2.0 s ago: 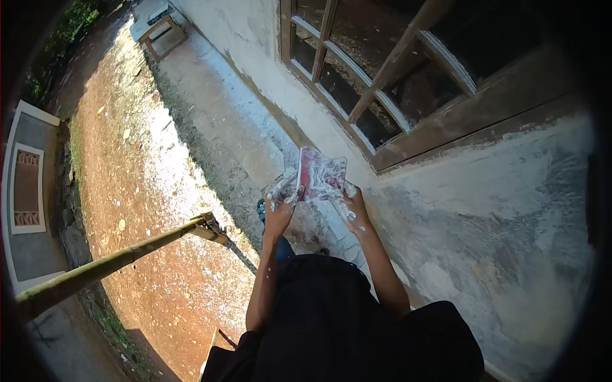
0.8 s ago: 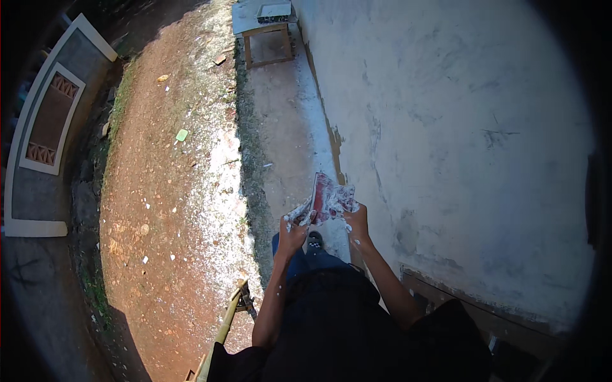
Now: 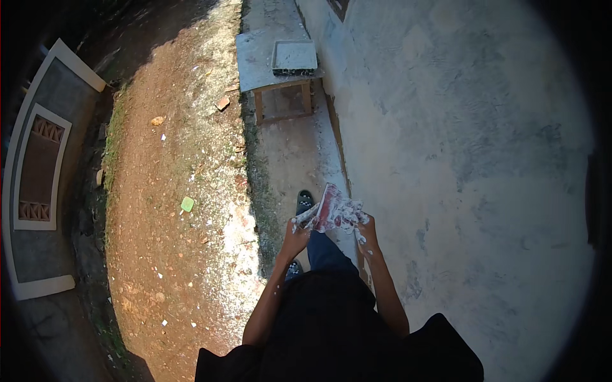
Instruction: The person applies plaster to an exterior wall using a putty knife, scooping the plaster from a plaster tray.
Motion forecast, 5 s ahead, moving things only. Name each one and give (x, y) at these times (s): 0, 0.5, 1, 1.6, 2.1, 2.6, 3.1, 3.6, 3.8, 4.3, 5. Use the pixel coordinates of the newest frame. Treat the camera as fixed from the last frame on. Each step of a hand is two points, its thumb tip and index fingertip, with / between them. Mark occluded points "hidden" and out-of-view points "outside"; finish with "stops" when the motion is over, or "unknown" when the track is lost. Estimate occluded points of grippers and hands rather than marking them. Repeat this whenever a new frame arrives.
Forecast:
red putty knife: (336, 208) (324, 91) (312, 57) (301, 64) (292, 69) (299, 69) (303, 70) stops
left hand: (317, 222)/(316, 215) (305, 91)/(306, 89) (283, 76)/(286, 80) (293, 76)/(292, 78) (291, 79)/(289, 85) (293, 80)/(290, 87) stops
right hand: (350, 221)/(349, 213) (335, 96)/(332, 93) (315, 58)/(316, 59) (306, 63)/(306, 64) (299, 67)/(297, 67) (306, 66)/(305, 67) (308, 66)/(310, 67) (309, 65)/(307, 67) (310, 65)/(308, 67) stops

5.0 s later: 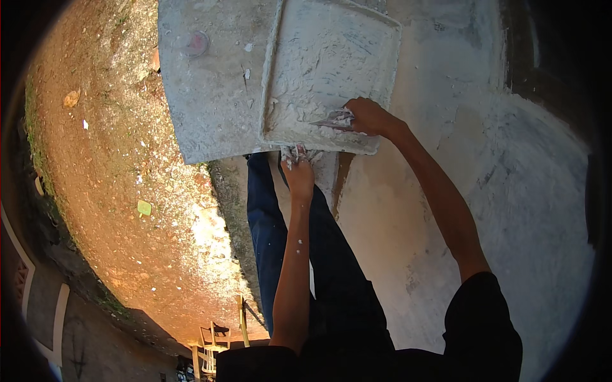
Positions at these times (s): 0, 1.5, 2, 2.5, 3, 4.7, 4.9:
red putty knife: (335, 119) (311, 102) (368, 34) (362, 41) (343, 45) (287, 95) (287, 96)
left hand: (298, 148)/(292, 145) (302, 145)/(295, 146) (301, 150)/(290, 145) (302, 148)/(299, 150) (305, 148)/(305, 151) (303, 147)/(295, 148) (303, 147)/(297, 147)
right hand: (357, 121)/(350, 115) (332, 108)/(327, 98) (380, 41)/(377, 29) (374, 43)/(369, 33) (354, 43)/(351, 33) (310, 92)/(304, 87) (312, 94)/(305, 88)

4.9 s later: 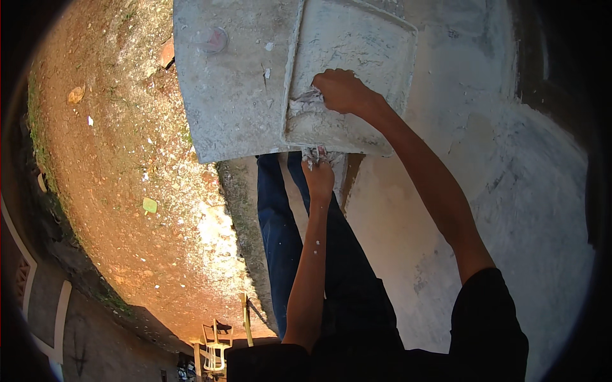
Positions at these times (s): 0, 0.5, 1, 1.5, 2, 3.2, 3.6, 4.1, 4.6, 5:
red putty knife: (309, 96) (310, 95) (338, 105) (367, 109) (355, 112) (358, 114) (355, 115) (369, 114) (407, 172) (453, 319)
left hand: (323, 148)/(315, 148) (322, 149)/(319, 150) (321, 148)/(318, 148) (321, 149)/(313, 148) (317, 150)/(310, 149) (329, 152)/(315, 149) (320, 150)/(312, 150) (319, 150)/(310, 148) (317, 171)/(316, 156) (480, 281)/(470, 274)
right hand: (334, 96)/(326, 89) (334, 94)/(326, 86) (354, 107)/(349, 95) (378, 116)/(378, 108) (372, 120)/(369, 109) (364, 121)/(367, 111) (362, 121)/(357, 114) (384, 115)/(372, 96) (424, 174)/(417, 154) (449, 332)/(457, 308)

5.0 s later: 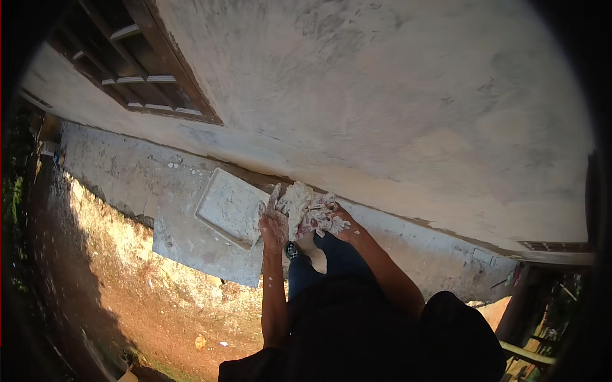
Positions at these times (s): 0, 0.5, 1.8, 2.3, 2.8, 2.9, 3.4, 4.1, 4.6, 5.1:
red putty knife: (308, 212) (448, 290) (520, 293) (530, 289) (539, 282) (538, 284) (544, 280) (565, 274) (576, 268) (576, 265)
left hand: (267, 207)/(277, 205) (444, 251)/(442, 261) (522, 275)/(516, 284) (532, 277)/(529, 282) (540, 267)/(537, 271) (543, 269)/(540, 273) (541, 263)/(539, 265) (548, 268)/(546, 269) (540, 261)/(539, 262) (542, 264)/(542, 264)
right hand: (328, 211)/(317, 200) (447, 301)/(451, 293) (519, 299)/(519, 296) (528, 296)/(529, 294) (538, 287)/(538, 285) (537, 288)/(538, 286) (543, 284)/(544, 283) (564, 275)/(565, 274) (573, 267)/(574, 268) (575, 265)/(575, 266)

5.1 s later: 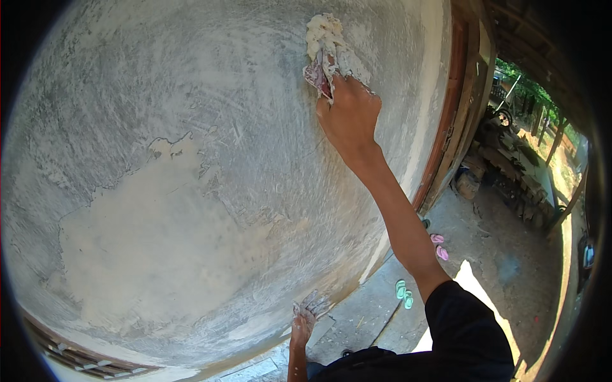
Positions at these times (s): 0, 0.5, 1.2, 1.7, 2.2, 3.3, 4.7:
red putty knife: (330, 73) (324, 90) (309, 122) (308, 160) (337, 198) (320, 223) (350, 204)
left hand: (300, 309)/(306, 306) (302, 306)/(311, 298) (286, 237)/(281, 214) (300, 190)/(280, 160) (304, 278)/(294, 263) (289, 317)/(283, 301) (348, 250)/(339, 242)
right hand: (330, 99)/(336, 89) (320, 116)/(322, 110) (310, 152)/(310, 151) (309, 190)/(308, 187) (352, 220)/(348, 210) (346, 238)/(342, 229) (355, 241)/(354, 238)

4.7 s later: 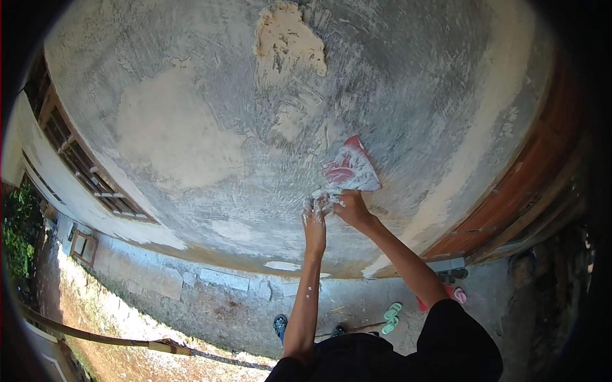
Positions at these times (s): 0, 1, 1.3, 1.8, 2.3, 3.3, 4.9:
red putty knife: (351, 169) (282, 17) (288, 64) (301, 120) (312, 73) (269, 102) (286, 120)
left hand: (320, 207)/(320, 196) (285, 56)/(287, 20) (296, 109)/(290, 77) (296, 158)/(300, 127) (324, 116)/(323, 85) (271, 147)/(267, 112) (298, 152)/(292, 135)
right hand: (335, 205)/(335, 201) (406, 82)/(400, 66) (403, 70)/(393, 55) (404, 58)/(394, 47) (408, 56)/(396, 44) (400, 61)/(394, 55) (399, 67)/(389, 59)

